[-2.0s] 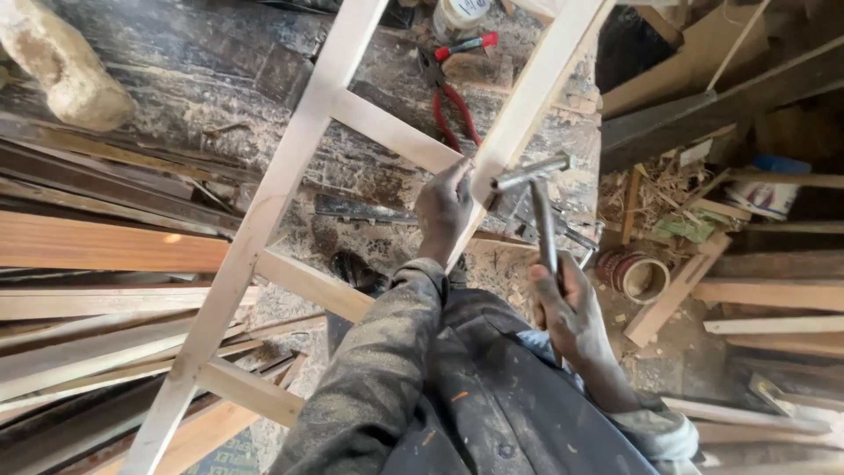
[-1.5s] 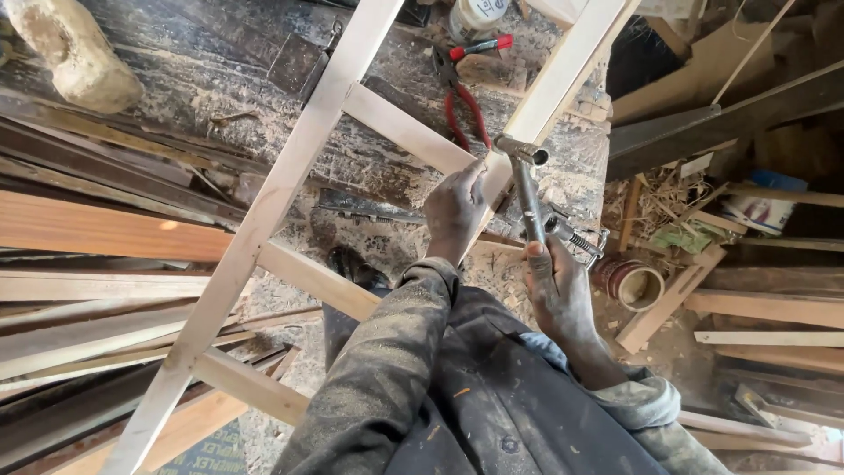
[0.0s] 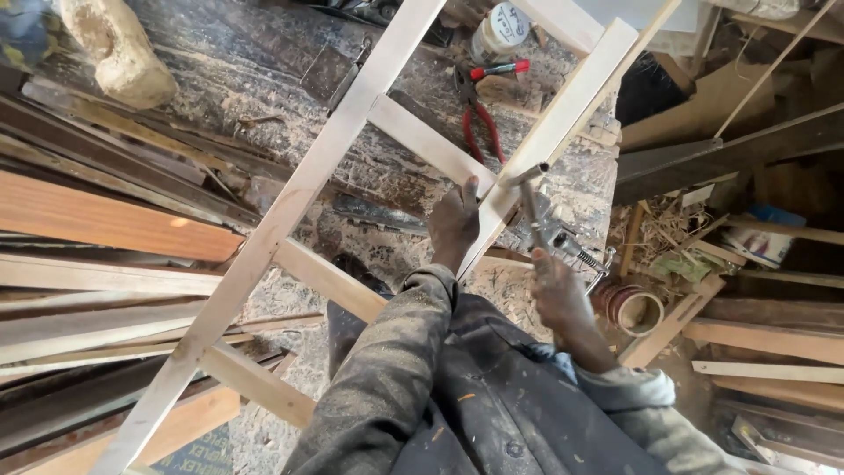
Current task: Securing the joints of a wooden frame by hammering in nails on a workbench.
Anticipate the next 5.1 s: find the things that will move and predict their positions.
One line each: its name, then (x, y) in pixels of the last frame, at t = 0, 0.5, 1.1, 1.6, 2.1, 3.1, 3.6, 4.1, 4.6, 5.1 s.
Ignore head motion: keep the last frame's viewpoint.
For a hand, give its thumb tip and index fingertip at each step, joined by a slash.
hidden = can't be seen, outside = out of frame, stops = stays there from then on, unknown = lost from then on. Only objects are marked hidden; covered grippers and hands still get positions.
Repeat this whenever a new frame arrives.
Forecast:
metal hammer with tubular head: (533, 218) (522, 231) (545, 224) (552, 225) (599, 225) (605, 240) (599, 232) (549, 222) (532, 216) (727, 270)
bunch of small nails: hidden hidden (478, 255) (511, 267) hidden hidden hidden hidden hidden hidden
left hand: (478, 179)/(474, 203) (473, 180)/(472, 202) (468, 233)/(490, 214) (511, 262)/(516, 220) (503, 246)/(511, 224) (491, 194)/(493, 187) (486, 197)/(491, 187) (484, 199)/(490, 186) (486, 199)/(493, 186) (476, 188)/(475, 182)
right hand: (533, 251)/(527, 288) (513, 262)/(515, 286) (508, 279)/(519, 265) (509, 275)/(519, 268) (538, 264)/(534, 268) (556, 270)/(553, 276) (552, 267)/(550, 275) (546, 262)/(527, 284) (549, 257)/(530, 287) (644, 332)/(588, 311)

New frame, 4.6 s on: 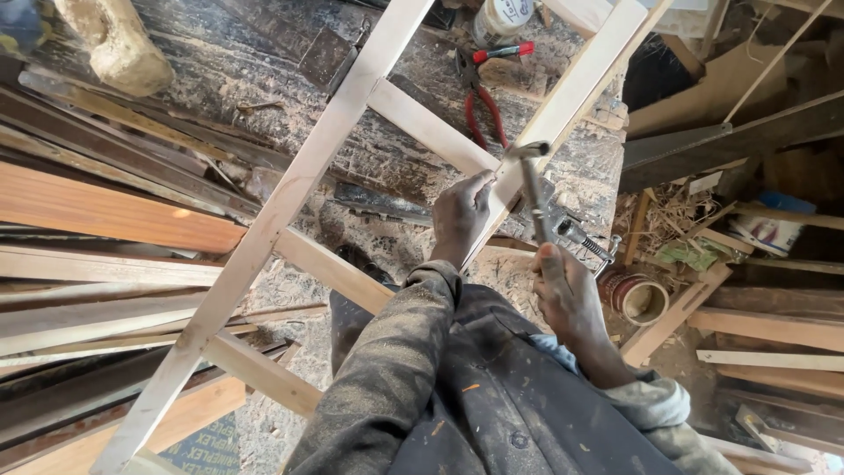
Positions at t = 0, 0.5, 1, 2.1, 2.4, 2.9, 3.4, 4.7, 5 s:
metal hammer with tubular head: (537, 205) (742, 257) (756, 324) (522, 214) (531, 199) (540, 193) (514, 194) (516, 164) (510, 167)
left hand: (488, 188)/(496, 175) (478, 176)/(477, 171) (467, 202)/(464, 222) (459, 203)/(460, 225) (425, 209)/(446, 224) (453, 224)/(478, 250) (470, 230)/(524, 223) (486, 251)/(487, 245) (417, 164)/(421, 158)
right hand: (553, 246)/(534, 277) (653, 322)/(594, 301) (690, 339)/(634, 306) (523, 254)/(522, 288) (511, 247)/(518, 277) (501, 259)/(504, 263) (499, 258)/(507, 272) (487, 256)/(505, 239) (485, 238)/(498, 234)

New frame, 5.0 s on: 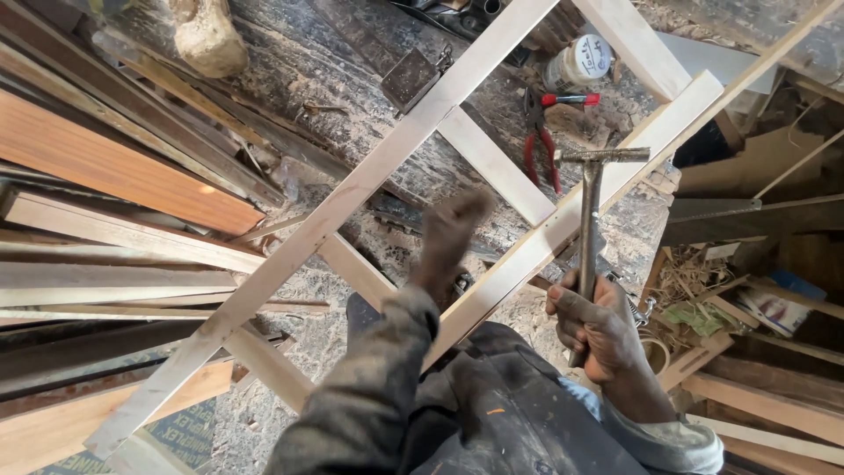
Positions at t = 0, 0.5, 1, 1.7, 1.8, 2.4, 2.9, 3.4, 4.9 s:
metal hammer with tubular head: (589, 224) (578, 222) (560, 214) (481, 159) (466, 159) (549, 191) (467, 163) (481, 149) (568, 169)
left hand: (491, 202)/(494, 196) (435, 119)/(437, 110) (434, 120)/(438, 113) (434, 126)/(438, 115) (433, 126)/(436, 117) (414, 111)/(416, 105) (373, 105)/(388, 102) (364, 115)/(378, 106) (479, 221)/(493, 209)
right hand: (552, 289)/(563, 286) (542, 291)/(556, 289) (526, 277)/(538, 280) (489, 198)/(480, 226) (478, 197)/(477, 226) (501, 209)/(484, 232) (475, 185)/(477, 225) (480, 196)/(485, 235) (522, 229)/(522, 231)

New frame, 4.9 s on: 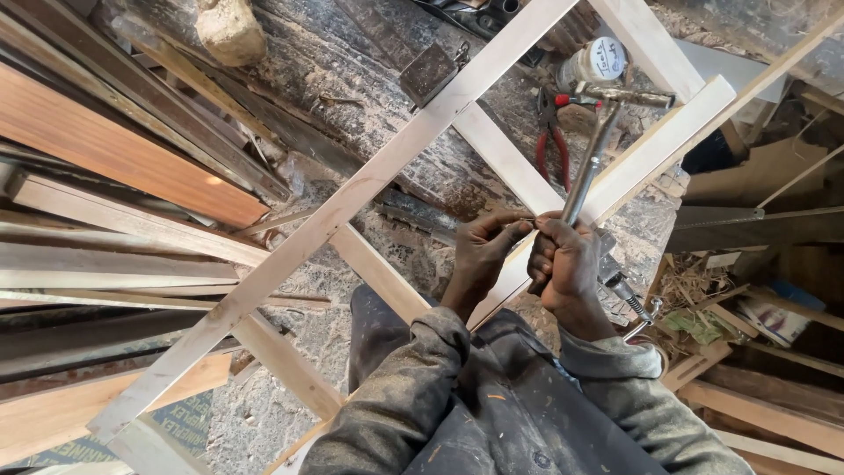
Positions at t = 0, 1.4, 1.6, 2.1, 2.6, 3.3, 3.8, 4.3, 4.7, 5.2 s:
metal hammer with tubular head: (588, 161) (542, 181) (583, 169) (578, 181) (583, 191) (571, 172) (502, 122) (519, 106) (501, 120) (508, 118)
left hand: (498, 211)/(511, 200) (500, 203)/(526, 200) (526, 230)/(538, 224) (526, 223)/(529, 219) (460, 102)/(465, 97) (455, 108)/(461, 99) (455, 112)/(460, 100) (456, 110)/(461, 101) (432, 99)/(435, 97) (433, 101)/(434, 99)
right hand: (540, 220)/(540, 223) (518, 250)/(519, 249) (536, 243)/(538, 243) (540, 243)/(553, 236) (546, 245)/(557, 243) (545, 225)/(548, 238) (516, 163)/(498, 188) (530, 150)/(511, 179) (510, 153)/(509, 187) (523, 154)/(512, 192)

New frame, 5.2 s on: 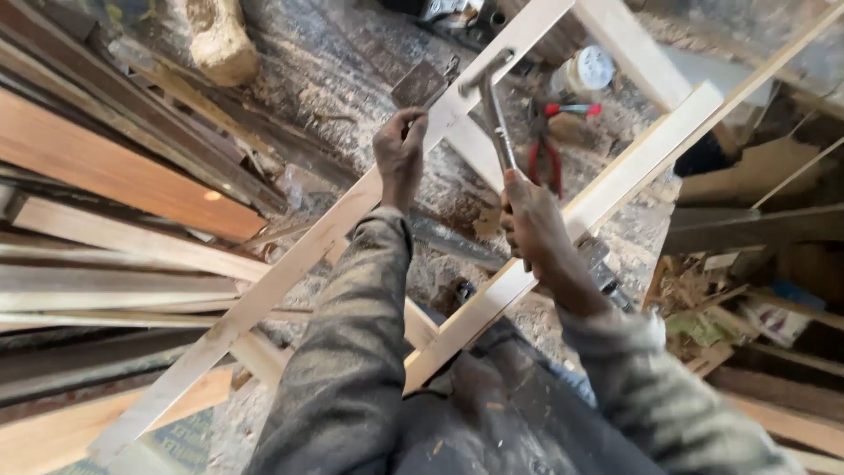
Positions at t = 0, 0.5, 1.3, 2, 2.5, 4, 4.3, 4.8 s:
metal hammer with tubular head: (500, 132) (483, 144) (539, 210) (547, 233) (524, 221) (502, 171) (475, 141) (512, 100)
thin metal nail punch: (332, 116) (332, 116) hidden hidden hidden (435, 129) stops
left hand: (427, 115)/(429, 112) (425, 115)/(426, 112) (366, 109)/(364, 104) (338, 116)/(335, 122) (335, 117)/(338, 120) (427, 141)/(425, 142) stops
right hand: (516, 166)/(506, 204) (495, 186)/(496, 222) (546, 253)/(538, 293) (558, 285)/(554, 317) (535, 269)/(532, 303) (512, 220)/(504, 255) (487, 191)/(483, 226) (519, 174)/(494, 204)

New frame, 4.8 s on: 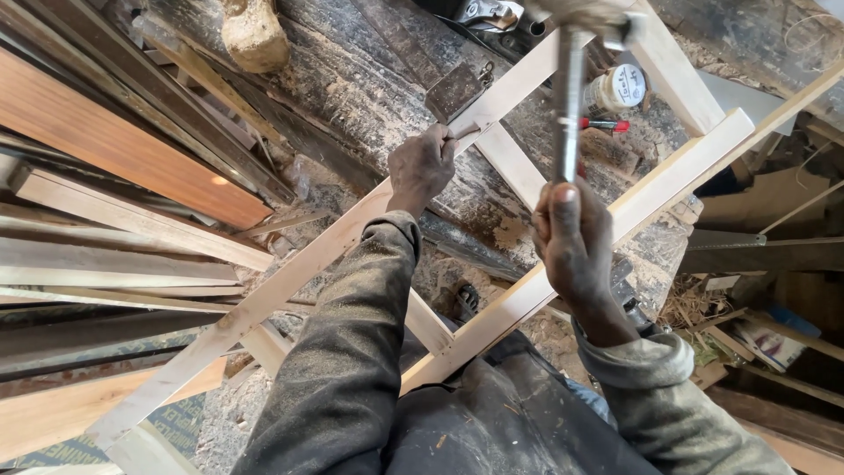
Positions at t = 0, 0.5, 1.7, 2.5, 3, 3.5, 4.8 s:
metal hammer with tubular head: (568, 112) (544, 178) (534, 159) (639, 249) (676, 290) (644, 295) (645, 305)
thin metal nail punch: (464, 132) (461, 125) (473, 126) (467, 128) (563, 258) stops
left hand: (454, 145)/(452, 145) (452, 141)/(449, 145) (462, 139)/(460, 135) (460, 142)/(455, 139) (556, 272)/(548, 266) (562, 270)/(554, 265) (561, 267)/(551, 265)
right hand: (570, 188)/(536, 215) (546, 220)/(528, 257) (542, 208)/(524, 242) (639, 295)/(608, 322) (674, 342)/(638, 363) (648, 342)/(620, 366) (647, 343)/(613, 369)

